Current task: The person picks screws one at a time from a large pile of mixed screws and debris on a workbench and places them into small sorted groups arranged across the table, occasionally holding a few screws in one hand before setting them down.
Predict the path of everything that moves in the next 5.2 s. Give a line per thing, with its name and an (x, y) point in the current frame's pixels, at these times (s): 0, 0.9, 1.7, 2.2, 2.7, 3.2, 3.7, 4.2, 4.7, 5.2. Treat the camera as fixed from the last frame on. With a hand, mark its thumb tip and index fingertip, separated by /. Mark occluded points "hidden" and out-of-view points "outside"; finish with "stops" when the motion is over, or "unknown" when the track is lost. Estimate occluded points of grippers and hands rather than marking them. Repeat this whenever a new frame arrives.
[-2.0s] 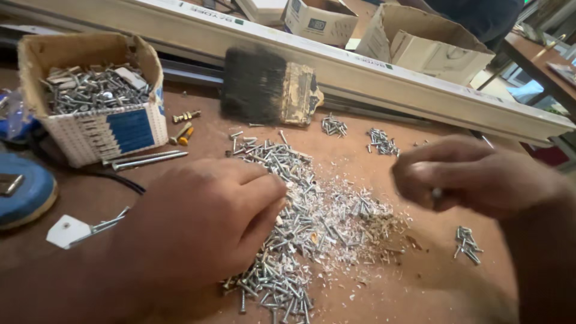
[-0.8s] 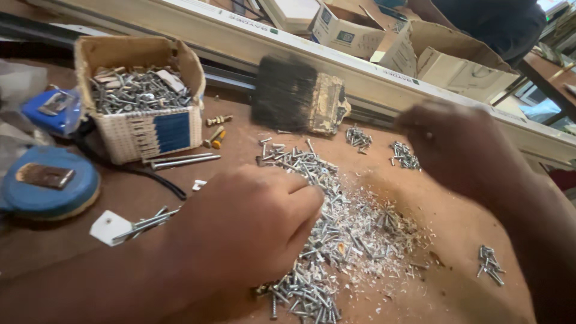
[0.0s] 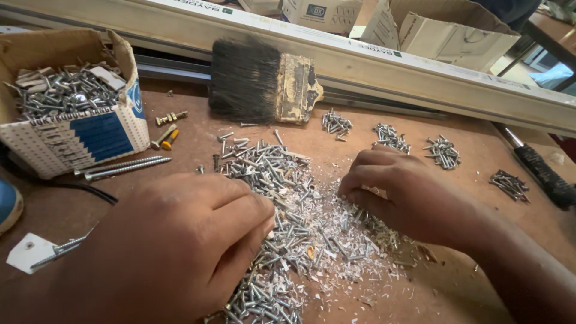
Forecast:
small bunch of short silver screws: hidden hidden hidden (348, 207) (351, 207) (355, 206) (359, 206) (364, 209) (370, 205) (377, 202)
left hand: (260, 240)/(255, 226) (261, 240)/(258, 223) (245, 259)/(242, 243) (248, 263)/(251, 245) (253, 256)/(254, 237) (256, 257)/(259, 237) (253, 259)/(254, 240) (256, 255)/(258, 234) (255, 258)/(257, 236) (245, 255)/(247, 237)
right hand: (350, 200)/(345, 193) (356, 195)/(348, 187) (316, 216)/(316, 206) (323, 222)/(326, 214) (324, 217)/(321, 208) (318, 215)/(327, 207) (331, 207)/(334, 205) (334, 210)/(336, 205) (350, 206)/(362, 204) (366, 200)/(353, 207)

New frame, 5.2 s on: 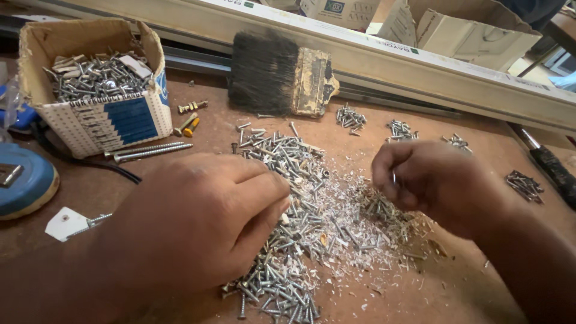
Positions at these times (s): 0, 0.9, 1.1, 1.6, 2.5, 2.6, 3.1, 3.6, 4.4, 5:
small bunch of short silver screws: (394, 179) hidden hidden hidden hidden hidden (449, 181) (450, 178) (453, 174) (450, 190)
right hand: (384, 177)/(371, 184) (377, 179)/(373, 188) (337, 209)/(325, 198) (392, 191)/(391, 190) (399, 201)/(397, 189) (400, 204)/(391, 191) (414, 168)/(413, 189) (386, 204)/(387, 204) (447, 169)/(443, 181) (418, 166)/(448, 195)

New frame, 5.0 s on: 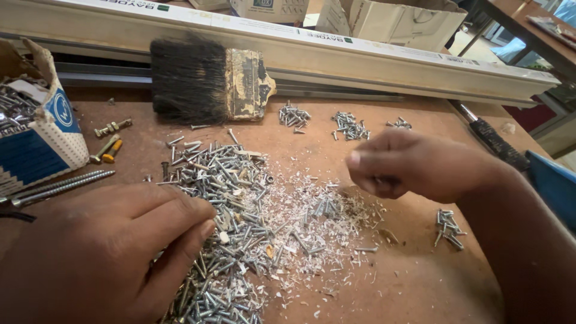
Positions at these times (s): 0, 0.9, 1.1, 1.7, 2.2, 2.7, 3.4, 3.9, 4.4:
small bunch of short silver screws: (382, 183) (345, 121) (345, 127) hidden hidden hidden hidden hidden hidden
left hand: (203, 235)/(201, 219) (200, 241)/(194, 224) (202, 242)/(197, 226) (202, 239)/(202, 221) (207, 228)/(205, 217) (206, 231)/(206, 219) (202, 243)/(194, 230) (204, 234)/(205, 224) (196, 235)/(196, 227)
right hand: (348, 162)/(381, 187) (354, 117)/(338, 112) (358, 124)/(336, 117) (370, 168)/(363, 159) (372, 207)/(367, 203) (364, 233)/(359, 229) (368, 156)/(350, 149) (401, 133)/(393, 130) (423, 148)/(414, 136)

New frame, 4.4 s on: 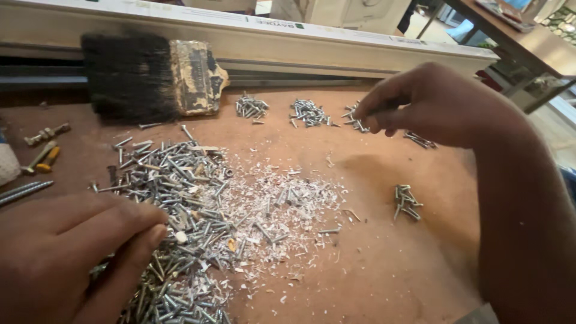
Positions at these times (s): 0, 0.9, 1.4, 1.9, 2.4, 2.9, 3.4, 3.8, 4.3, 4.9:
left hand: (155, 231)/(155, 222) (160, 214)/(162, 203) (141, 245)/(133, 228) (127, 256)/(124, 241) (141, 242)/(134, 227) (138, 237)/(143, 226) (135, 239)/(141, 229) (144, 244)/(140, 226) (144, 242)/(140, 226) (134, 249)/(130, 227)
right hand: (375, 123)/(368, 113) (409, 218)/(404, 185) (301, 187)/(297, 180) (274, 189)/(277, 186) (281, 170)/(290, 172) (404, 151)/(392, 147) (401, 153)/(404, 151) (294, 170)/(286, 170) (267, 188)/(269, 177) (263, 202)/(260, 186)

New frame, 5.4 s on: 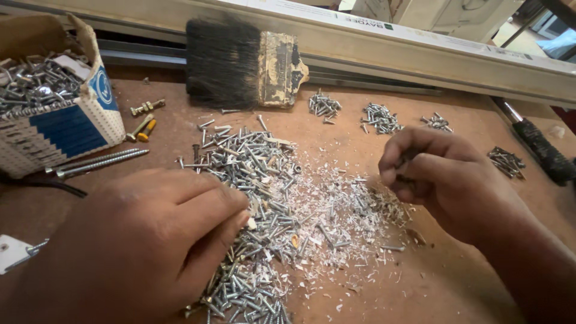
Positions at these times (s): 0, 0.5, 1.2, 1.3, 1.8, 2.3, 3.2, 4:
small bunch of silver screws: (404, 171) (399, 187) (391, 211) (390, 215) (388, 201) (386, 187) hidden hidden
left hand: (241, 230)/(231, 214) (240, 227)/(229, 214) (237, 231)/(233, 217) (237, 231)/(233, 217) (237, 237)/(231, 220) (234, 242)/(226, 224) (237, 234)/(235, 217) (234, 224)/(232, 207)
right hand: (399, 170)/(390, 166) (343, 252)/(336, 242) (345, 250)/(350, 243) (357, 228)/(362, 228) (352, 256)/(345, 246) (390, 184)/(380, 195) (334, 236)/(340, 229) (309, 220)/(308, 212)

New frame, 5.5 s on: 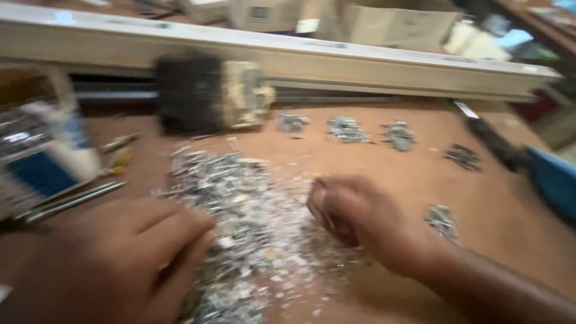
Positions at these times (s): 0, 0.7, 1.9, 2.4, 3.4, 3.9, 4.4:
small bunch of silver screws: (320, 187) (430, 120) hidden hidden hidden hidden hidden
small pile of silver screws: (399, 136) (399, 136) (399, 132) (399, 129) (381, 139) stops
left hand: (206, 246)/(201, 231) (206, 239)/(204, 229) (203, 246)/(205, 235) (205, 243)/(206, 231) (191, 244)/(186, 237) (206, 242)/(203, 228) (206, 251)/(202, 231)
right hand: (312, 201)/(324, 228) (424, 126)/(414, 118) (382, 140)/(378, 131) (387, 130)/(389, 126) (297, 228)/(291, 225) (314, 219)/(306, 213) (319, 223)/(308, 213)

